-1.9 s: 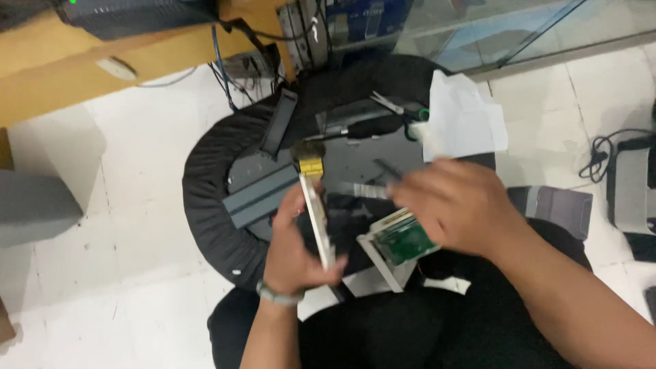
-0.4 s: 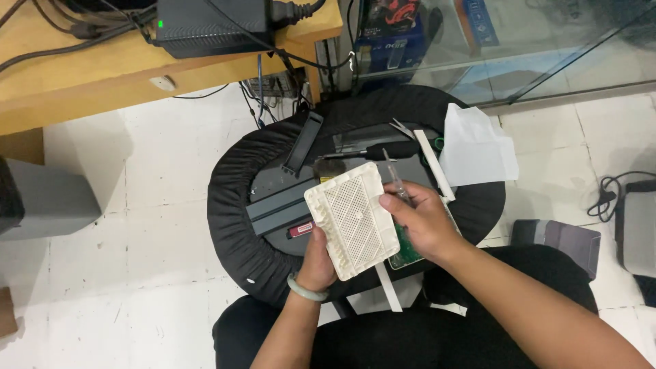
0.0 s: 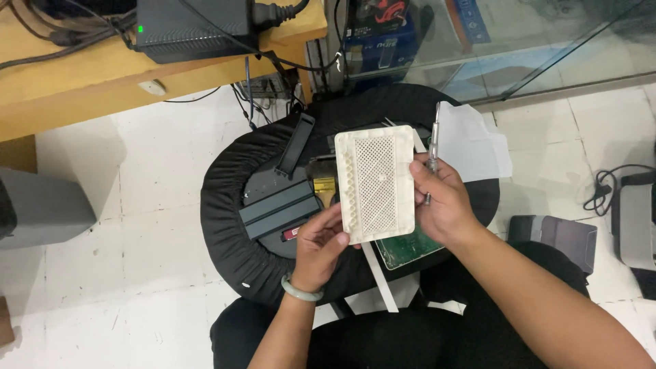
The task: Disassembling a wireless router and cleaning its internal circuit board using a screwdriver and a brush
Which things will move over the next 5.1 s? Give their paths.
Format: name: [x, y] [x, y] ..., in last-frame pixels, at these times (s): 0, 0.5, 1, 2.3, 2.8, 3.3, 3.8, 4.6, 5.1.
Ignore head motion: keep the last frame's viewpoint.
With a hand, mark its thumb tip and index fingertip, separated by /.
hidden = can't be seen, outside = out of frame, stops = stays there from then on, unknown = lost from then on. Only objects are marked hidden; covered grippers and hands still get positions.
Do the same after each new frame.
white perforated router cover: [375, 184] [373, 185] [366, 187] [305, 157] [308, 164] [291, 159] [302, 157] [312, 157] [317, 158]
router body with green circuit board and antennas: [408, 242] [408, 242] [408, 242] [403, 229] [378, 218] [379, 217] [373, 225] [370, 234] [371, 237]
clear-handled screwdriver: [433, 152] [425, 152] [421, 157] [445, 171] [435, 166] [438, 154] [470, 152] [478, 150] [476, 149]
left hand: [349, 239]/[343, 202] [341, 238]/[337, 202] [332, 227]/[322, 186] [287, 195]/[275, 174] [291, 196]/[279, 178] [278, 195]/[266, 179] [287, 197]/[272, 184] [294, 197]/[282, 178] [298, 196]/[287, 177]
right hand: [415, 164]/[408, 164] [410, 165]/[404, 166] [405, 172]/[402, 170] [429, 195]/[448, 193] [413, 191]/[426, 188] [415, 199]/[430, 181] [419, 202]/[449, 176] [419, 208]/[454, 181] [420, 208]/[454, 180]

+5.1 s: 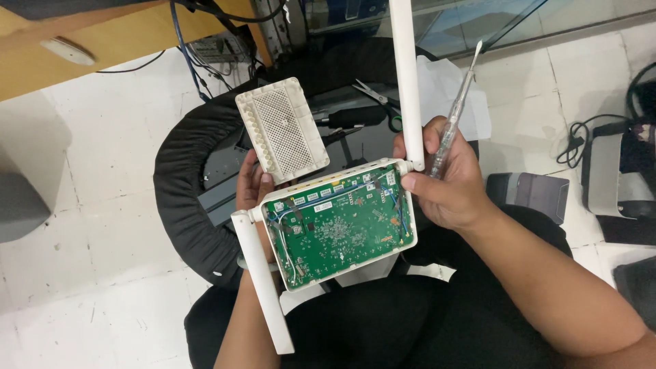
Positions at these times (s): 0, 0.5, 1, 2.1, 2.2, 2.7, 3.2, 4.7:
white perforated router cover: [283, 130] [284, 131] [286, 128] [276, 139] [279, 137] [234, 132] [276, 131] [211, 149]
router body with green circuit board and antennas: [340, 225] [333, 221] [317, 222] [324, 190] [358, 168] [332, 205] [317, 214] [317, 214]
clear-handled screwdriver: [456, 112] [451, 111] [444, 111] [484, 71] [508, 58] [394, 102] [370, 108] [327, 143]
white tissue: [451, 97] [451, 97] [451, 97] [451, 97] [451, 97] [451, 97] [451, 97] [439, 75]
left hand: [264, 175]/[251, 153] [263, 176]/[251, 153] [262, 178]/[253, 154] [238, 175]/[235, 154] [236, 173]/[234, 152] [184, 173]/[199, 150] [213, 172]/[232, 150] [156, 193]/[185, 149]
right hand: [396, 183]/[432, 149] [395, 178]/[429, 147] [397, 175]/[427, 145] [435, 130]/[469, 109] [455, 117]/[489, 92] [382, 149]/[391, 129] [383, 126]/[391, 119] [492, 56]/[500, 59]

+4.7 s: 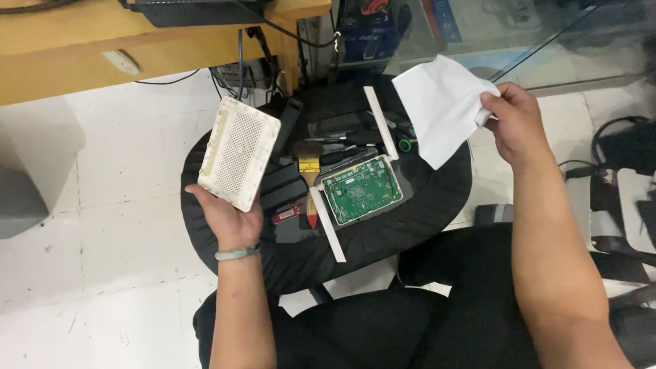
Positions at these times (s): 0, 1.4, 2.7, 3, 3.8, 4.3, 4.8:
white perforated router cover: [239, 154] [321, 165] [336, 164] [319, 158] [276, 148] [269, 143] [307, 154]
white tissue: [443, 106] hidden [330, 179] [353, 203] [375, 178] stops
wooden paintbrush with red tip: [310, 175] [310, 175] [310, 175] [310, 175] [310, 175] [286, 179] [350, 206]
left hand: [186, 188]/[215, 152] [255, 188]/[287, 156] [284, 184]/[299, 165] [265, 177]/[280, 167] [219, 178]/[231, 145] [210, 176]/[223, 144] [261, 172]/[275, 152]
right hand: [484, 96]/[491, 99] [343, 194]/[344, 194] [337, 192]/[323, 187] [351, 195]/[337, 192] [309, 240]/[306, 223] [328, 195]/[315, 184] [351, 206]/[343, 187]

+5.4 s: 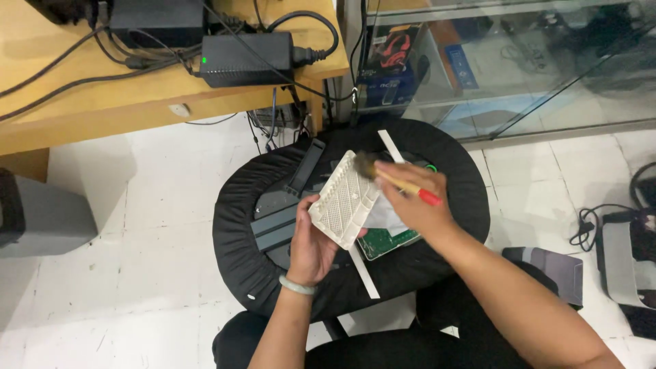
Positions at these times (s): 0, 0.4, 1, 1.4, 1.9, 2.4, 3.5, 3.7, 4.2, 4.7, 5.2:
white perforated router cover: [344, 199] [344, 199] [344, 203] [346, 210] [345, 201] [336, 205] [328, 203] [326, 199] [329, 199] [339, 201] [345, 209]
wooden paintbrush with red tip: [396, 180] [367, 253] [382, 202] [370, 202] [336, 258] [375, 210] [375, 238] [385, 215] [377, 243] [384, 259] [397, 208]
left hand: [301, 208]/[315, 195] [291, 214]/[316, 210] [310, 213]/[323, 184] [308, 213]/[328, 187] [302, 210]/[318, 187] [297, 208]/[318, 182] [289, 210]/[305, 182] [289, 206]/[303, 180] [291, 209]/[305, 182] [299, 211]/[314, 186] [316, 216]/[330, 192]
right hand: [379, 179]/[373, 171] [353, 260]/[343, 243] [381, 195]/[372, 186] [377, 203]/[364, 196] [346, 260]/[329, 258] [376, 207]/[366, 197] [367, 235]/[349, 222] [372, 220]/[359, 205] [358, 246]/[345, 234] [352, 259]/[339, 250] [374, 201]/[366, 190]

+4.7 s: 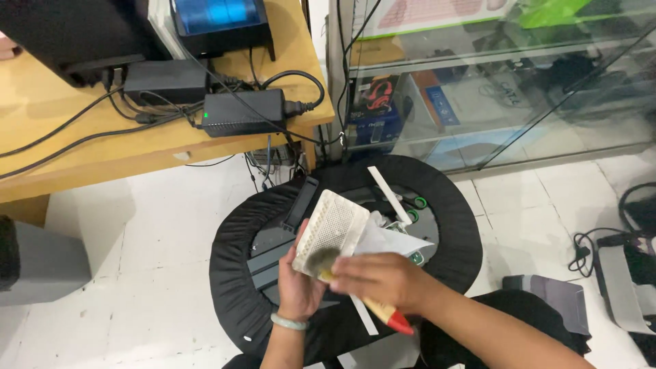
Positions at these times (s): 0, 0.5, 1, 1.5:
white perforated router cover: [331, 235] [337, 242] [318, 232] [330, 236]
wooden paintbrush with red tip: [357, 290] [373, 240] [374, 225] [373, 226]
left hand: [292, 246]/[307, 221] [309, 250]/[322, 226] [287, 251]/[291, 223] [304, 254]/[322, 221]
right hand: [345, 293]/[331, 284] [364, 234]/[355, 224] [383, 239]/[364, 210] [362, 232]/[354, 214]

